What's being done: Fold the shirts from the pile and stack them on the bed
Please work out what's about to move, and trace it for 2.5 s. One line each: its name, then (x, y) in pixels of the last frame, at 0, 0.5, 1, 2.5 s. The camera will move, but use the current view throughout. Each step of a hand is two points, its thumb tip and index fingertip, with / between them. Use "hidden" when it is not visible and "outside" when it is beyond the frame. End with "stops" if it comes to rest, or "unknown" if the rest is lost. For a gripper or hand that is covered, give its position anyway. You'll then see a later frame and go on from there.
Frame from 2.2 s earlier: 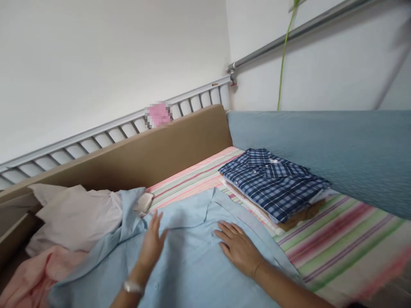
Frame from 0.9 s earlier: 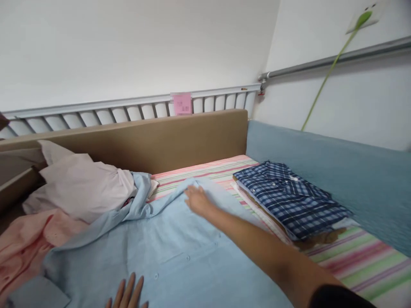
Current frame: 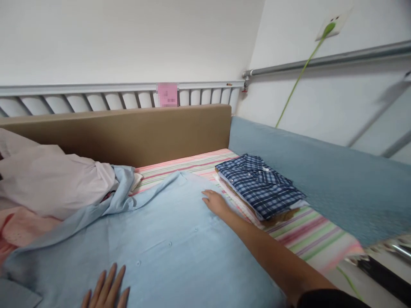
right hand: (205, 198)/(203, 193) (226, 222)/(222, 214) (224, 208)/(224, 209) (227, 213)/(224, 207)

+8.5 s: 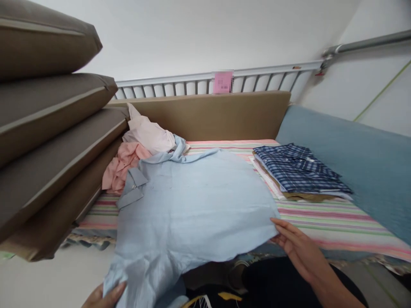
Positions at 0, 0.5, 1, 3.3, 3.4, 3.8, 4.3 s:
light blue shirt: (193, 205) (190, 189) (193, 184) (200, 188) (198, 188) stops
right hand: (275, 224)/(270, 219) (249, 178)/(250, 176) (238, 178)/(237, 174) unknown

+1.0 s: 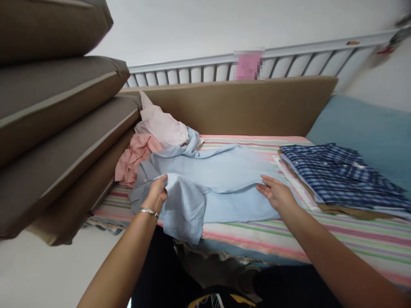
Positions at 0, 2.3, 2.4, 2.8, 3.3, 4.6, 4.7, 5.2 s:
left hand: (168, 174)/(167, 174) (133, 213)/(132, 218) (135, 211)/(136, 210) (145, 205)/(146, 207) (147, 203)/(146, 207) (145, 208)/(146, 208) stops

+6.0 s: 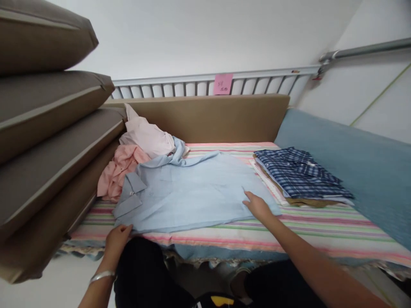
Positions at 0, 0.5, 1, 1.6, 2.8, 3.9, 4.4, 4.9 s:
light blue shirt: (191, 193) (197, 193) (196, 193) (200, 186) (199, 193) (179, 189) (179, 185) (178, 190)
left hand: (132, 224)/(129, 234) (172, 217)/(170, 204) (169, 217)/(168, 204) (167, 162)/(169, 157) (147, 164)/(149, 165) (145, 166)/(144, 162) (142, 172)/(141, 164) (154, 173)/(156, 172)
right hand: (246, 200)/(245, 192) (227, 206)/(226, 197) (227, 206)/(226, 196) (224, 158)/(219, 155) (232, 164)/(229, 165) (170, 159)/(166, 161) (177, 154)/(176, 156) (177, 168)/(173, 170)

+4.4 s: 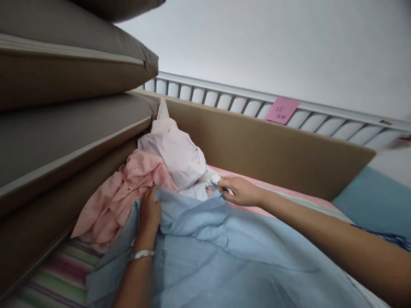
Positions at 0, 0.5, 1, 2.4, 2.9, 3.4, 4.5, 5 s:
light blue shirt: (222, 261) (224, 279) (213, 271) (224, 252) (231, 248) (236, 246) (226, 259) (233, 275)
left hand: (156, 200)/(157, 185) (176, 211)/(178, 208) (173, 210)/(176, 201) unknown
right hand: (226, 194)/(221, 196) (230, 230)/(220, 229) (221, 211)/(222, 215) (282, 230)/(277, 225) (277, 224)/(270, 219) (256, 237)/(252, 223) (338, 270)/(344, 275) unknown

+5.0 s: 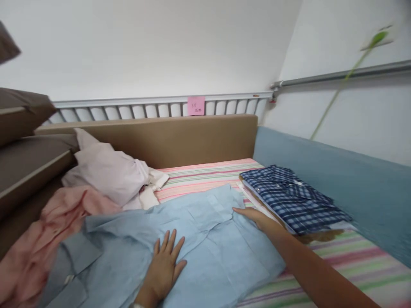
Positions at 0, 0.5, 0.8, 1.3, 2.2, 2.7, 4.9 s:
light blue shirt: (173, 252) (169, 259) (158, 264) (129, 288) (151, 273) (185, 267) (195, 266)
left hand: (184, 259)/(186, 238) (186, 261)/(185, 238) (169, 247)/(171, 233) (146, 234)/(147, 230) outside/(204, 276) (242, 306)/(239, 269) (103, 288)/(97, 289)

